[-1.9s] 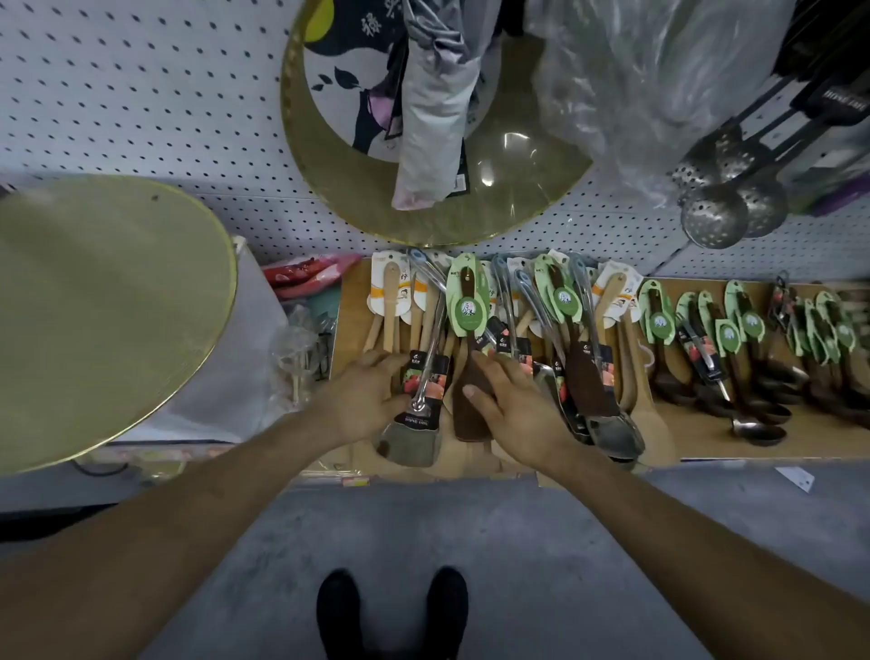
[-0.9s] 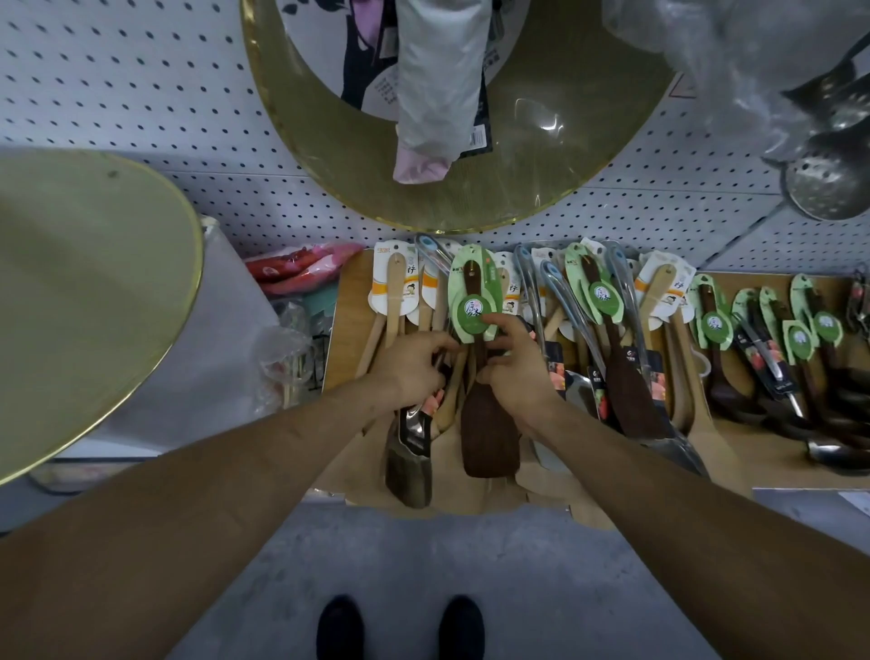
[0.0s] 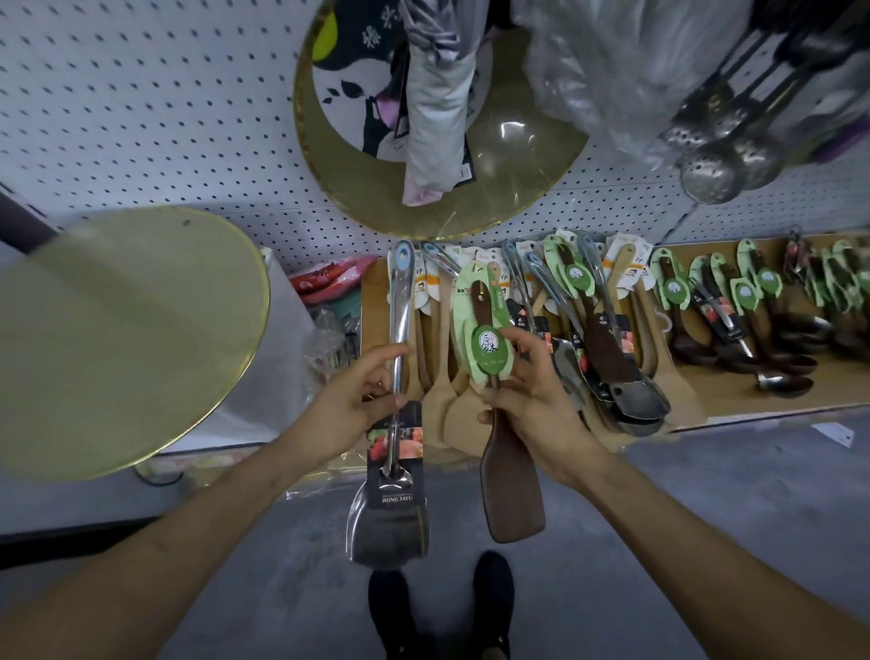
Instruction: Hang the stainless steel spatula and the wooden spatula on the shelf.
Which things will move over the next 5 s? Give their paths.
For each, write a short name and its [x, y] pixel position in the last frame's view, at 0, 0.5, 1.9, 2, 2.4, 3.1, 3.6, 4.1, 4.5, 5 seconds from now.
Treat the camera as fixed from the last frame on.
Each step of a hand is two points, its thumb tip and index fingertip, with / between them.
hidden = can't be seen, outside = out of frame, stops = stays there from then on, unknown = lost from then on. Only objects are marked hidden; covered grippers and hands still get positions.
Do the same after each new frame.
stainless steel spatula: [396, 406] [527, 418] outside outside outside outside outside outside outside outside
dark wooden spatula with green label: [498, 401] [703, 440] hidden hidden hidden outside outside outside outside outside
left hand: [403, 397]/[413, 352] [539, 412]/[512, 276] unknown
right hand: [484, 400]/[493, 337] [689, 427]/[790, 330] unknown

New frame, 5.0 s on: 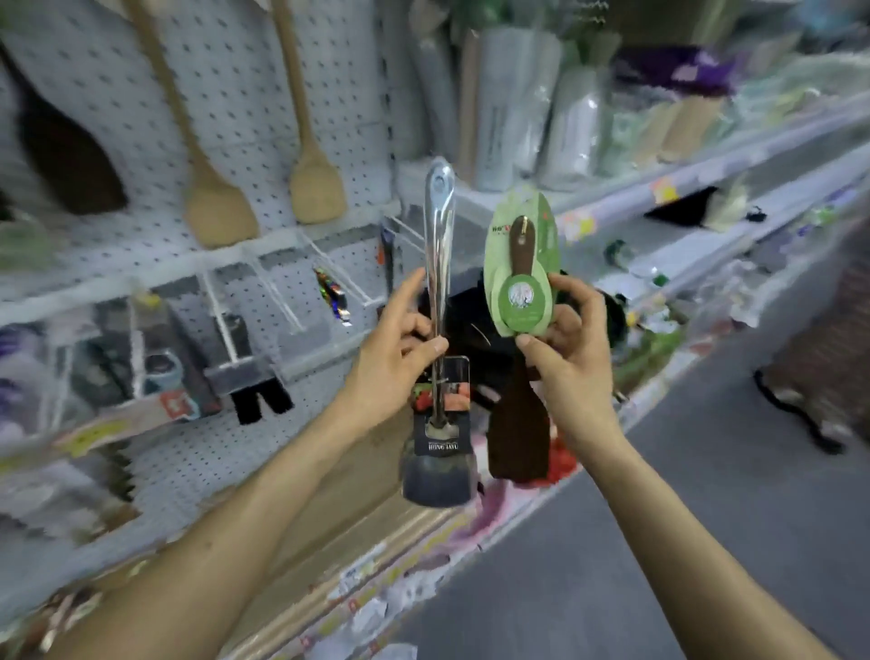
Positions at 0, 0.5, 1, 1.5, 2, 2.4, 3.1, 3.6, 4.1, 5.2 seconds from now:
stainless steel spatula: [439, 335] [236, 335] [59, 315] outside outside outside outside outside stops
dark wooden spatula with green label: [521, 335] [323, 294] [70, 246] [52, 238] [44, 237] [78, 257] [83, 218] outside outside outside
left hand: [442, 340]/[425, 267] [205, 316]/[105, 217] outside outside outside outside outside outside outside [10, 193]/outside
right hand: [524, 340]/[547, 286] [319, 284]/[325, 205] [66, 227]/[49, 99] [50, 215]/[34, 90] [55, 219]/[8, 85] [90, 234]/[59, 119] [100, 209]/[75, 97] outside outside outside

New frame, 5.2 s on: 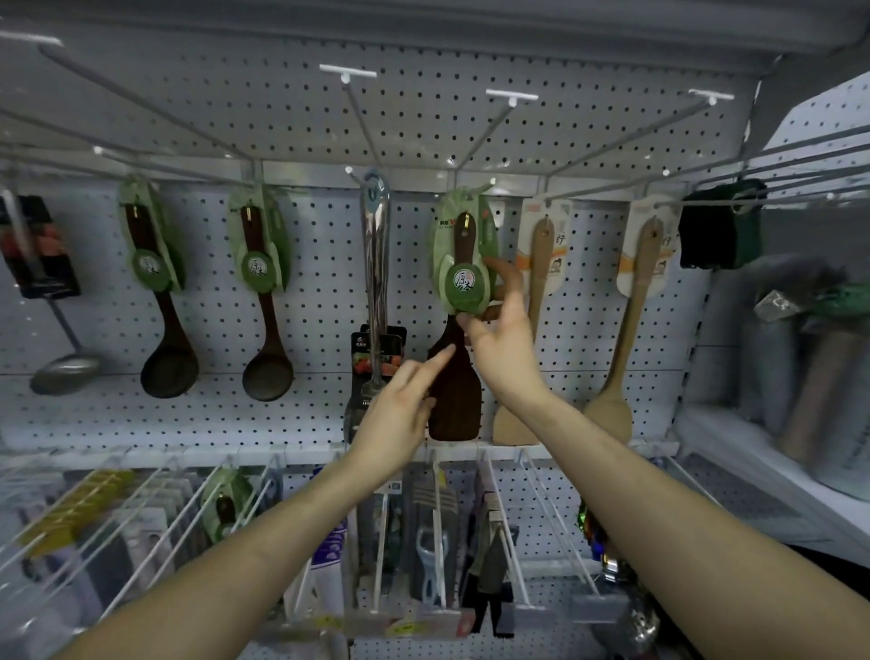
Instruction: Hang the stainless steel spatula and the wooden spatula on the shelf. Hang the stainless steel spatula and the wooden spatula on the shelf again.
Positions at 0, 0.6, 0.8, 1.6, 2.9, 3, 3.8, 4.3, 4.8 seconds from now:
left hand: [426, 400]/[446, 343] [417, 391]/[443, 339] [413, 399]/[429, 356] outside unknown
right hand: [467, 319]/[484, 264] [467, 311]/[485, 263] [470, 338]/[489, 288] outside unknown

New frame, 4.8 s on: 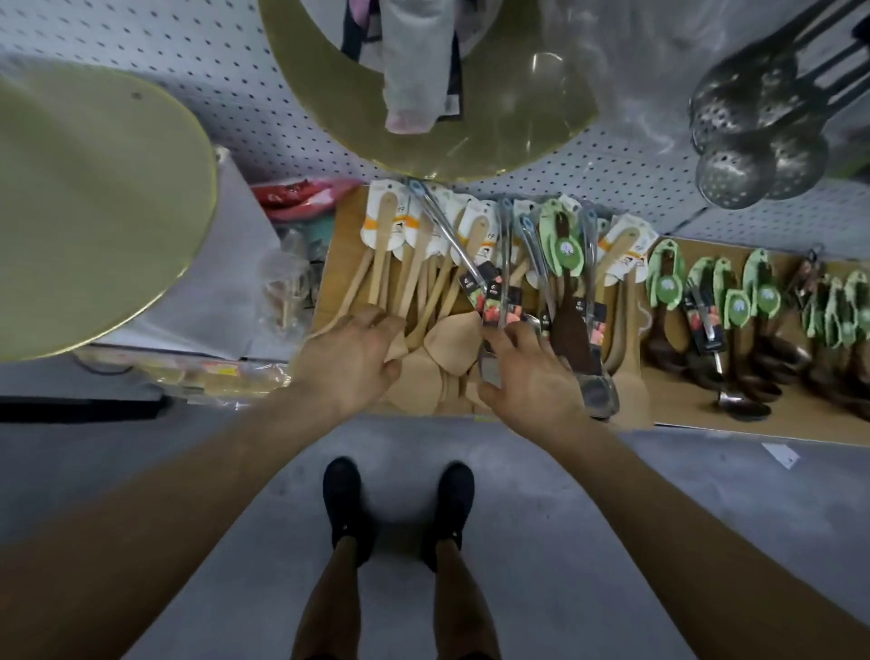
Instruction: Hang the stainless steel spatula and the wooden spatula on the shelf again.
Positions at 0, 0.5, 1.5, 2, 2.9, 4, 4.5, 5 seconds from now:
stainless steel spatula: [504, 293] [504, 293] [498, 308] [501, 285] [612, 397] hidden hidden hidden
dark wooden spatula with green label: [567, 286] [567, 286] [567, 288] [581, 313] [702, 436] hidden hidden hidden
left hand: [398, 355]/[401, 319] [479, 324]/[482, 300] [505, 290]/[513, 254] [499, 279]/[520, 256] [619, 387]/[696, 332] unknown
right hand: [480, 383]/[485, 327] [566, 340]/[572, 301] [565, 296]/[570, 252] [568, 314]/[581, 270] [698, 446]/[761, 403] unknown

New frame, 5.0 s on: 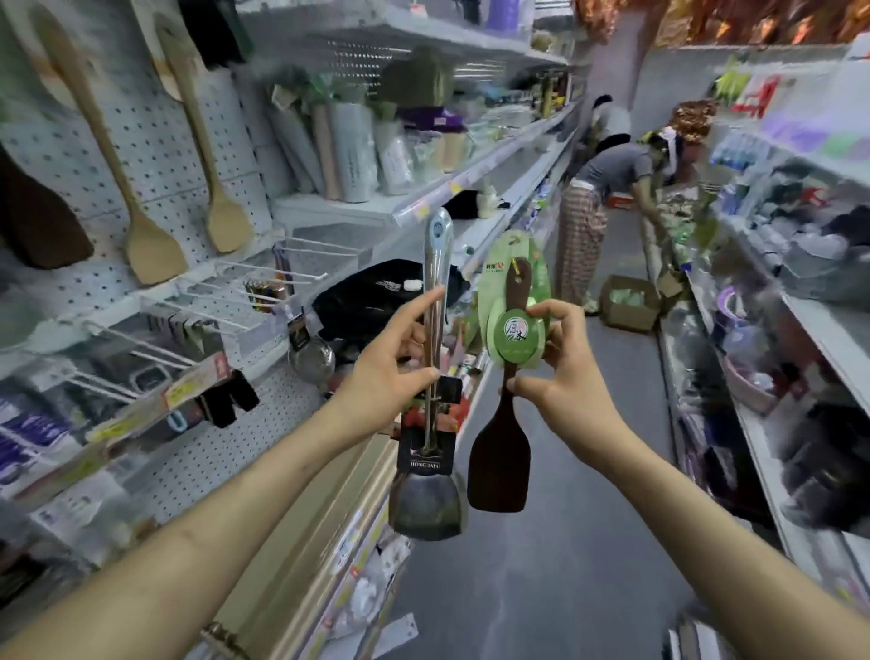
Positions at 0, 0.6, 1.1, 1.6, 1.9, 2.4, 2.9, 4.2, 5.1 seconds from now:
stainless steel spatula: [432, 376] [339, 254] [279, 251] [201, 265] [105, 227] [20, 177] outside outside outside
dark wooden spatula with green label: [510, 372] [395, 244] [318, 208] [262, 199] [205, 184] [167, 181] [149, 192] [130, 118] [55, 113]
left hand: [435, 369]/[441, 287] [338, 254]/[326, 184] [267, 246]/[230, 173] [174, 260]/[104, 159] [74, 223]/outside outside outside [146, 231]/[89, 170] [66, 253]/[48, 169]
right hand: [512, 384]/[530, 319] [395, 248]/[397, 204] [307, 221]/[297, 170] [230, 224]/[204, 142] [179, 208]/[149, 105] [147, 199]/[114, 91] [139, 211]/[101, 106] [113, 135]/[71, 8] [53, 132]/[6, 26]

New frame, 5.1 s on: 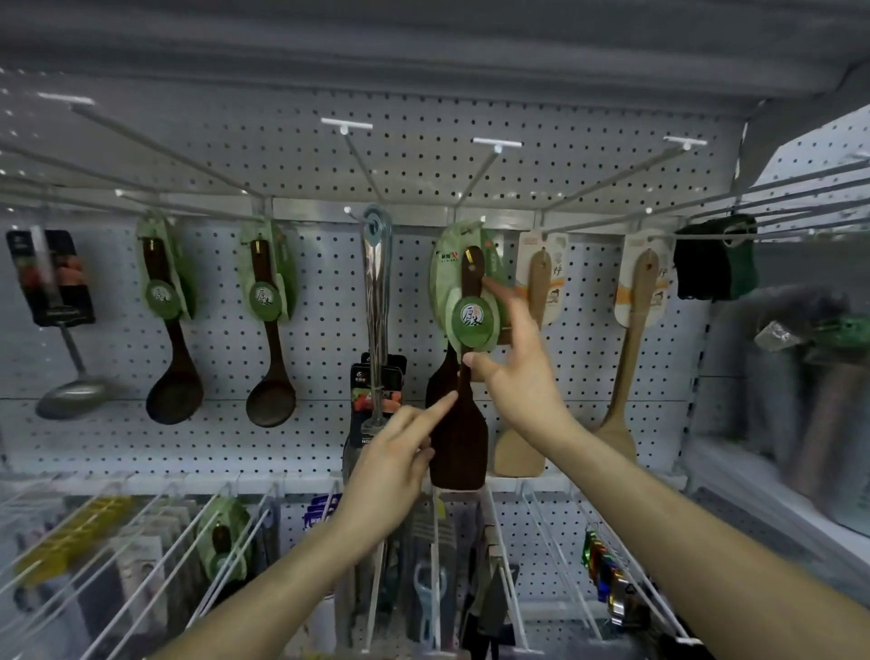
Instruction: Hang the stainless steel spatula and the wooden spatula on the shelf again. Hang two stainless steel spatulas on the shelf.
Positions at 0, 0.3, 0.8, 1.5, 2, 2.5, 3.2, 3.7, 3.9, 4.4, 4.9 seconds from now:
dark wooden spatula with green label: [465, 359] [462, 338] [454, 335] [473, 352] hidden hidden hidden hidden hidden hidden hidden
left hand: [426, 452]/[450, 387] [435, 430]/[451, 366] [448, 432]/[444, 366] [236, 589]/[216, 504] unknown
right hand: [472, 360]/[485, 283] [469, 341]/[481, 280] [471, 345]/[481, 293] [315, 481]/[311, 417] unknown

